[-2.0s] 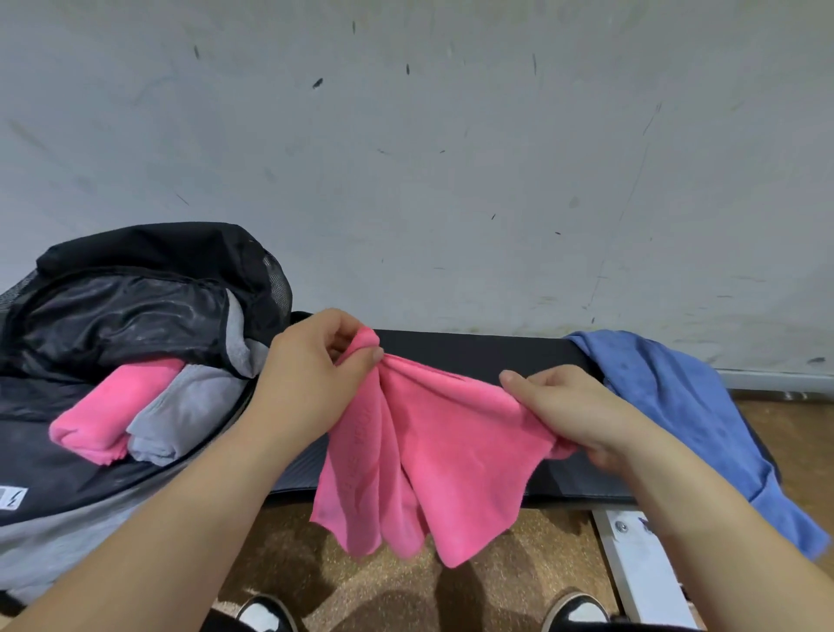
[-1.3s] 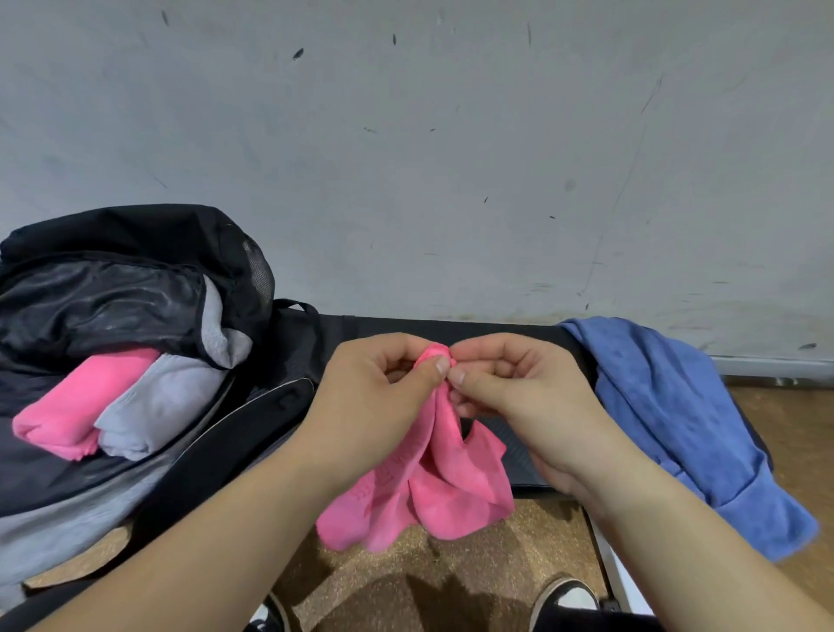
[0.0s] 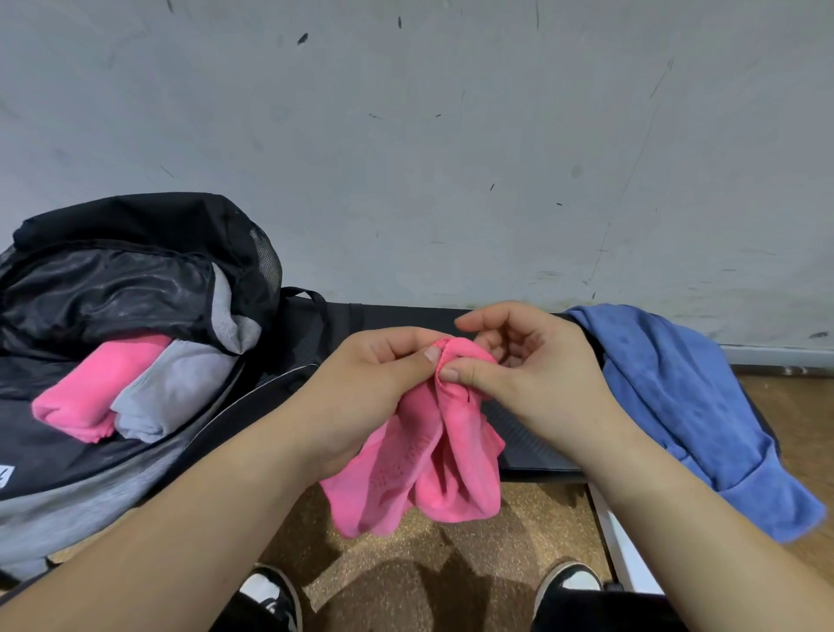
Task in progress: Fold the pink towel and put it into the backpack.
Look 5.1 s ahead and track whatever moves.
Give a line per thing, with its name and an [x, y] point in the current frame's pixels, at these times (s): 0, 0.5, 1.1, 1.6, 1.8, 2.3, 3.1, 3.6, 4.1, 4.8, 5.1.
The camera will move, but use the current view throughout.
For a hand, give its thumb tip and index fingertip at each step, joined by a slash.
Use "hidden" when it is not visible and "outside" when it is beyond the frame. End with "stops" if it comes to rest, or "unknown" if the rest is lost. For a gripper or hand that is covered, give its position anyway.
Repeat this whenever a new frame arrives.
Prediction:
pink towel: [424, 450] [426, 453] [429, 448] [432, 456] [434, 458] [508, 507] [467, 450] [449, 484] [452, 459] [453, 461] [441, 437]
left hand: [432, 355]/[461, 358] [446, 365]/[466, 365] [421, 361]/[458, 351] [454, 359]/[470, 341] [439, 385]/[459, 354] [413, 431]/[410, 440] [400, 396]/[431, 376] [425, 410]/[421, 356] [416, 397]/[400, 378] [398, 384]/[391, 372] [328, 343]/[343, 343]
right hand: [439, 374]/[458, 329] [438, 375]/[450, 355] [467, 352]/[462, 340] [452, 343]/[454, 344] [453, 346]/[460, 366] [534, 331]/[542, 347] [551, 332]/[544, 335] [445, 389]/[443, 387] [475, 364]/[475, 377] [468, 367]/[468, 373] [499, 361]/[499, 366]

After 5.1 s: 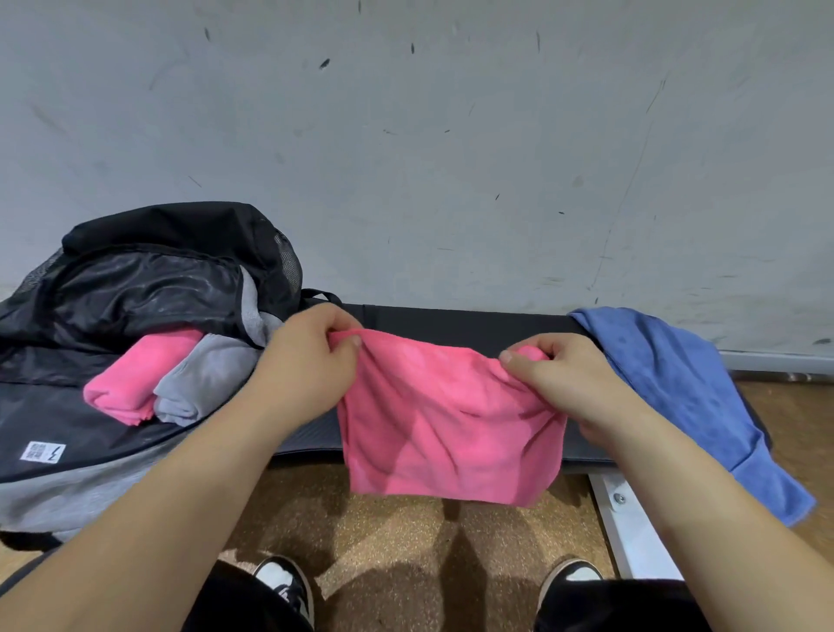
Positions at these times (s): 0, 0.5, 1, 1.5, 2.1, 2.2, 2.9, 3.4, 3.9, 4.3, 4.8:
pink towel: [450, 420] [425, 411] [423, 410] [438, 405] [436, 412] [435, 413] [455, 390] [453, 395] [455, 396] [460, 397] [458, 386]
left hand: [349, 334]/[363, 333] [310, 311]/[322, 306] [309, 315]/[321, 314] [330, 311]/[330, 320] [339, 312]/[330, 317] [339, 318]/[332, 324] [378, 337]/[366, 344] [364, 435]/[348, 442] [353, 436]/[343, 426] [380, 482]/[383, 453] [370, 445]/[383, 428]
right hand: [503, 352]/[503, 357] [512, 359]/[516, 361] [519, 366]/[518, 359] [582, 368]/[589, 374] [538, 329]/[551, 335] [536, 330]/[546, 334] [517, 337]/[528, 337] [541, 436]/[558, 448] [554, 454]/[578, 446] [518, 477]/[541, 457] [551, 469]/[537, 443]

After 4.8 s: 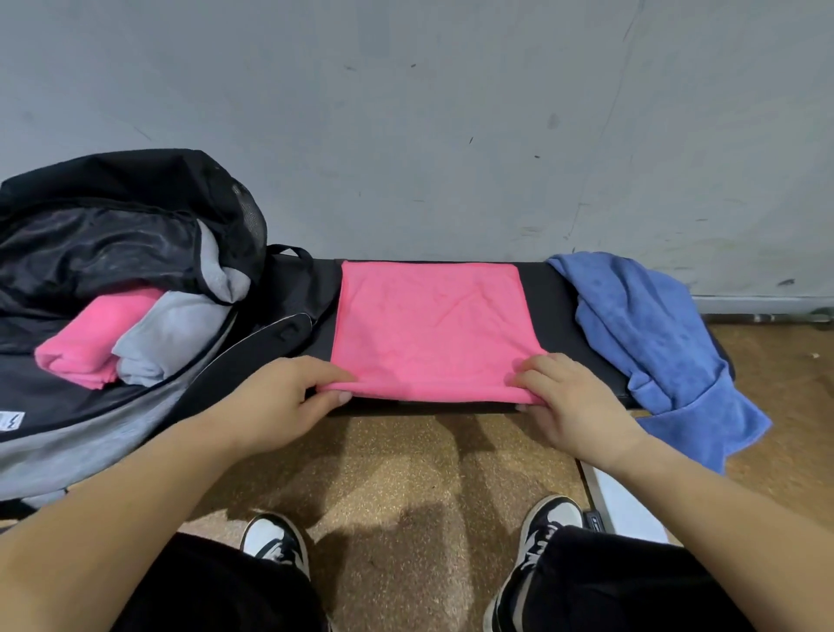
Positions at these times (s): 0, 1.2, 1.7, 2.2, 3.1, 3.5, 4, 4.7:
pink towel: [433, 332] [434, 348] [432, 350] [420, 337] [425, 317] [423, 329] [430, 296] [356, 285]
left hand: [345, 394]/[358, 377] [362, 306]/[356, 283] [368, 301]/[343, 304] [415, 266]/[416, 269] [388, 260]/[391, 259] [409, 280]/[375, 272] [405, 298]/[412, 261] [319, 278]/[325, 232]
right hand: [527, 408]/[513, 385] [510, 297]/[513, 292] [504, 305]/[511, 313] [425, 261]/[423, 279] [435, 272]/[430, 268] [435, 274]/[419, 277] [434, 300]/[428, 270] [361, 243]/[337, 243]

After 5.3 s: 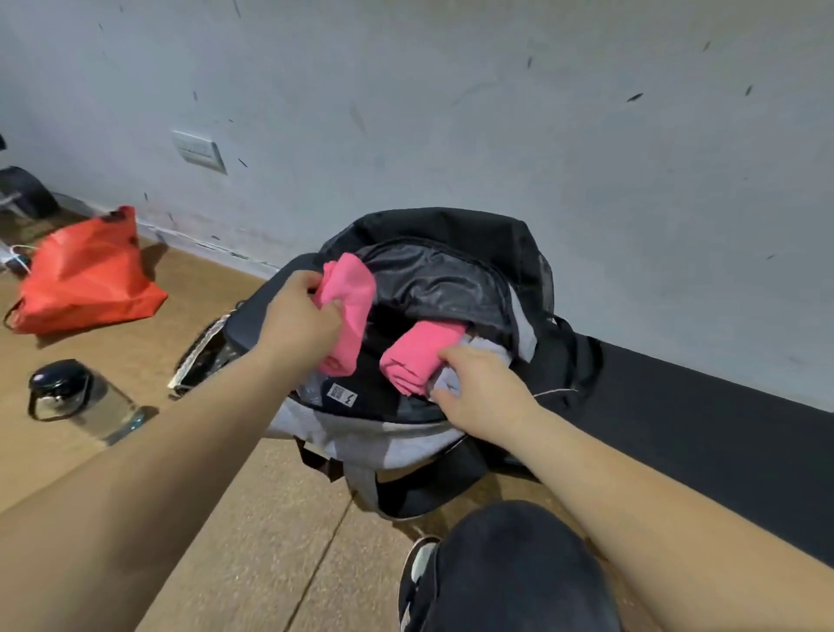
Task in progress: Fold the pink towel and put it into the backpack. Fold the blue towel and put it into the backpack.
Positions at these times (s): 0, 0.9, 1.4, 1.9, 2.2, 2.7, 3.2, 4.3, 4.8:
pink towel: [345, 313] [380, 340] [366, 339] stops
blue towel: outside outside outside outside outside outside [793, 498] [764, 489] outside
left hand: [330, 301]/[325, 279] [377, 327]/[370, 320] [527, 345]/[540, 345] [812, 456]/[824, 463] outside outside/[785, 402] [765, 444]/[769, 426] [691, 383]/[682, 375] [700, 431]/[713, 428]
right hand: [438, 392]/[449, 371] [406, 375]/[401, 352] [550, 370]/[542, 372] outside outside outside [773, 464]/[774, 455] [790, 415]/[789, 433] outside

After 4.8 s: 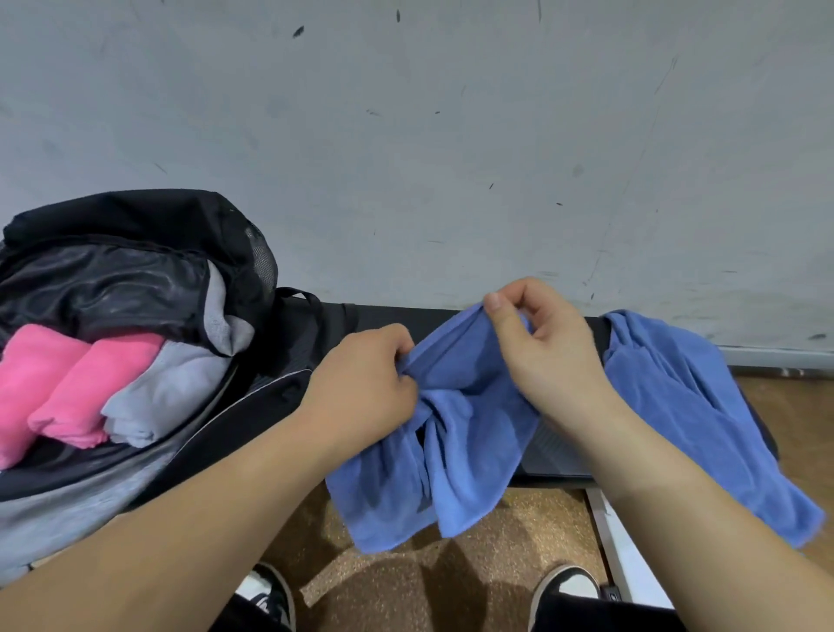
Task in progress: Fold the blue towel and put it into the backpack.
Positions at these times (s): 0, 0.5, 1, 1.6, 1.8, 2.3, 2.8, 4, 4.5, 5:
blue towel: [443, 430] [464, 404] [439, 398] [387, 415] [365, 424] [358, 413] [378, 398] [450, 403] [408, 415] [410, 603]
left hand: [395, 380]/[402, 374] [368, 346]/[387, 339] [373, 404]/[347, 389] [342, 356]/[349, 360] [359, 347]/[379, 350] [315, 359]/[331, 349] [311, 294]/[290, 329] [431, 320]/[461, 326] [449, 338]/[451, 331] [400, 305]/[417, 332]
right hand: [493, 294]/[492, 316] [635, 287]/[619, 306] [552, 293]/[551, 313] [424, 365]/[426, 345] [393, 368]/[385, 341] [454, 329]/[456, 347] [498, 334]/[490, 303] [453, 320]/[454, 315] [434, 327]/[434, 313] [465, 415]/[513, 403]

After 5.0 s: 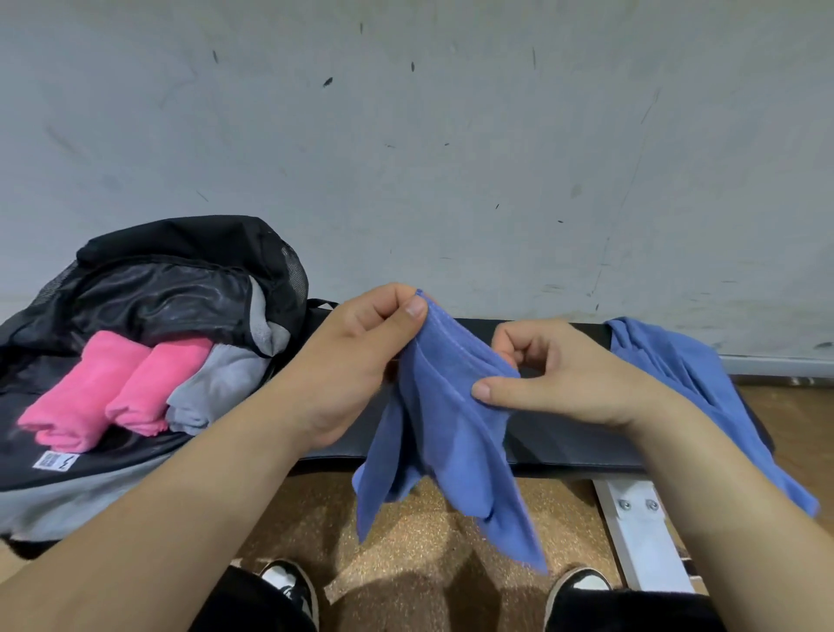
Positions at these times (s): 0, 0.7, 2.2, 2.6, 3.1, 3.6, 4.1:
blue towel: [446, 424] [412, 411] [507, 365] [478, 389] [459, 395] [456, 421] [454, 431]
left hand: [422, 302]/[436, 323] [320, 283]/[332, 302] [325, 259]/[356, 270] [345, 278]/[366, 302] [356, 289]/[362, 307] [450, 317]/[467, 323] [469, 343]/[478, 334]
right hand: [475, 392]/[515, 383] [543, 375]/[547, 363] [666, 285]/[683, 264] [626, 339]/[617, 314] [568, 336]/[566, 335] [481, 330]/[484, 327] [479, 332]/[463, 330]

